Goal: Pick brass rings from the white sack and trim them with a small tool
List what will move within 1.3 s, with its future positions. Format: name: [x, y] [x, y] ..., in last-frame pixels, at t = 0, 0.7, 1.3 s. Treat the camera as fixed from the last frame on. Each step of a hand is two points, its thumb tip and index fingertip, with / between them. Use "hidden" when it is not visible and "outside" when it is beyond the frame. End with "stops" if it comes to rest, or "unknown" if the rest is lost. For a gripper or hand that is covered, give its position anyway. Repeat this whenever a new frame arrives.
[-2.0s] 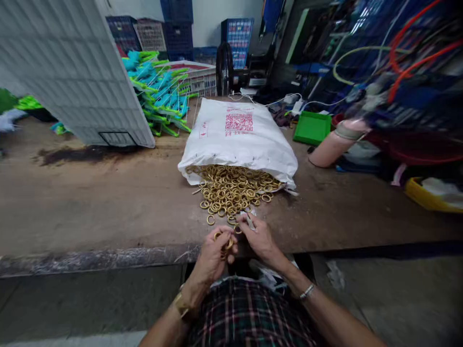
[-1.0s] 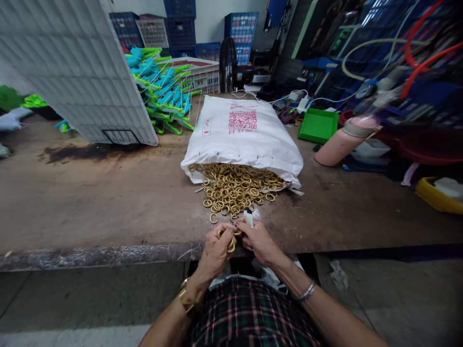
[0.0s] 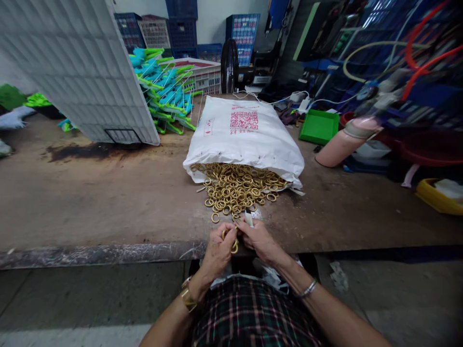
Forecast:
small white-handled trimming knife: [249, 218] [246, 225] [239, 233]
right hand: [235, 221]/[242, 228] [235, 224]/[235, 229] [244, 237]/[236, 236]

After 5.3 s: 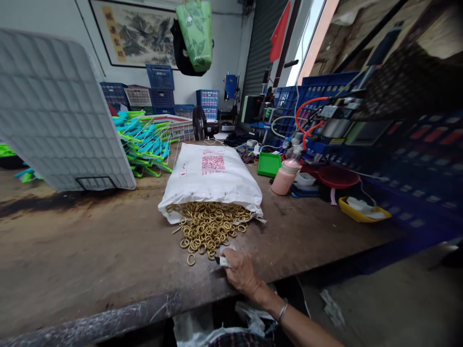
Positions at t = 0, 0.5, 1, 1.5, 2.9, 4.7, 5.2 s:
small white-handled trimming knife: [223, 262] [222, 265] [239, 247] [228, 229] [219, 224] hidden hidden
pile of brass rings: [210, 227] [210, 227] [210, 227] [211, 225] [215, 239] [215, 229] [215, 229]
right hand: [230, 264]/[223, 261] [230, 267]/[222, 263] [242, 249]/[234, 243] [227, 230]/[227, 220] [219, 226]/[214, 212] unknown

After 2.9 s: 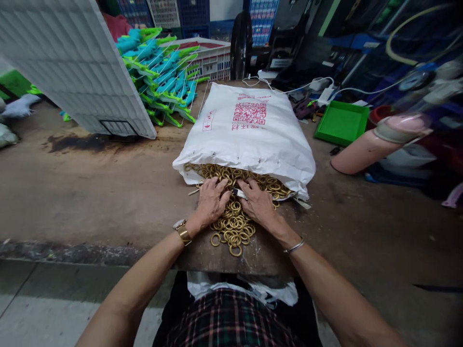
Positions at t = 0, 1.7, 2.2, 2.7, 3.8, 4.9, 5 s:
small white-handled trimming knife: [241, 195] hidden hidden [295, 239] [267, 244] [243, 265] [241, 264]
handful of brass rings: hidden hidden hidden hidden [249, 262] [233, 266] [231, 266]

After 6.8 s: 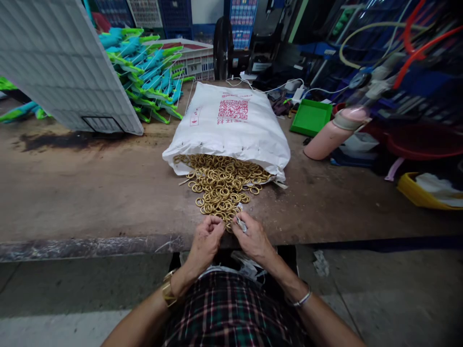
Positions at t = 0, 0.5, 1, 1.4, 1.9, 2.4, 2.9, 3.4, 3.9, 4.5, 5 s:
small white-handled trimming knife: [242, 225] [244, 218] [238, 225] [239, 223] [229, 232] [244, 224] [239, 228] [239, 220] [234, 225] [226, 234] [235, 222]
handful of brass rings: [212, 227] hidden hidden hidden hidden [201, 250] [205, 249] hidden hidden hidden [210, 254]
brass ring: [229, 227] [231, 232] [223, 228] [225, 230] [219, 230] [208, 228] hidden hidden hidden hidden hidden
brass ring: hidden hidden hidden hidden hidden [231, 229] [233, 227] [224, 233] [221, 230] [217, 231] [218, 242]
left hand: [226, 221]/[224, 225] [224, 234]/[233, 227] [224, 228]/[225, 235] [225, 230]/[226, 240] [223, 228]/[221, 237] [208, 227]/[215, 237] [213, 231]/[213, 236] [222, 235]/[226, 234] [220, 231]/[221, 238] [218, 230]/[218, 238] [216, 243]/[220, 256]
right hand: [234, 224]/[234, 226] [231, 226]/[231, 227] [225, 224]/[228, 231] [228, 221]/[229, 232] [233, 235]/[224, 233] [241, 224]/[241, 225] [236, 228]/[233, 228] [226, 225]/[225, 229] [223, 223]/[226, 234] [231, 237]/[224, 235] [237, 224]/[232, 220]

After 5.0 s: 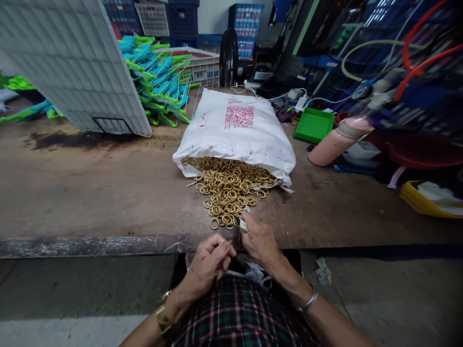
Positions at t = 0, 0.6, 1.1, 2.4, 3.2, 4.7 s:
small white-handled trimming knife: [242, 225] [231, 221] [240, 222] [231, 231] [218, 212] [236, 223]
handful of brass rings: [221, 254] [209, 246] hidden hidden [203, 245] [214, 243]
left hand: [228, 243]/[231, 257] [216, 226]/[216, 232] [228, 220]/[227, 227] [226, 223]/[224, 231] [210, 228]/[212, 226] [220, 225]/[221, 232]
right hand: [245, 226]/[239, 223] [235, 223]/[228, 219] [231, 220]/[230, 222] [234, 233]/[228, 232] [223, 212]/[222, 211] [229, 220]/[229, 228]

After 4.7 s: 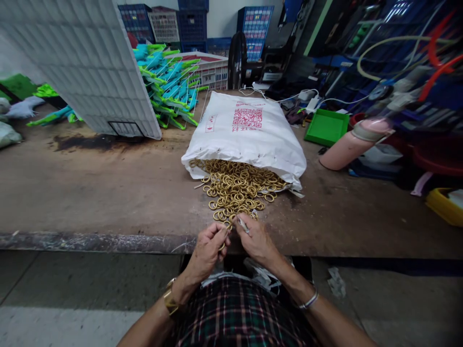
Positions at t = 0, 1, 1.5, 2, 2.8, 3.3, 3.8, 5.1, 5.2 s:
small white-handled trimming knife: [244, 227] [228, 230] [223, 229] [235, 228] [237, 228] [231, 237] [227, 234] [231, 219] [235, 221]
handful of brass rings: [221, 246] [198, 264] [199, 259] [207, 243] hidden hidden [216, 247] [200, 230] [205, 228]
brass ring: [229, 227] [204, 246] hidden hidden hidden hidden hidden hidden hidden
brass ring: hidden [220, 229] [223, 229] [226, 228] [225, 231] [222, 234] [220, 240] hidden hidden
left hand: [227, 228]/[228, 235] [205, 239]/[207, 251] [204, 240]/[204, 245] [221, 234]/[220, 229] [225, 232]/[225, 241] [221, 233]/[221, 240] [221, 245]/[220, 255] [213, 222]/[213, 215] [217, 222]/[218, 216]
right hand: [236, 223]/[236, 231] [230, 230]/[226, 227] [228, 231]/[224, 227] [225, 229]/[225, 235] [227, 227]/[229, 236] [232, 238]/[226, 240] [234, 240]/[227, 236] [228, 220]/[225, 220] [228, 220]/[226, 225]

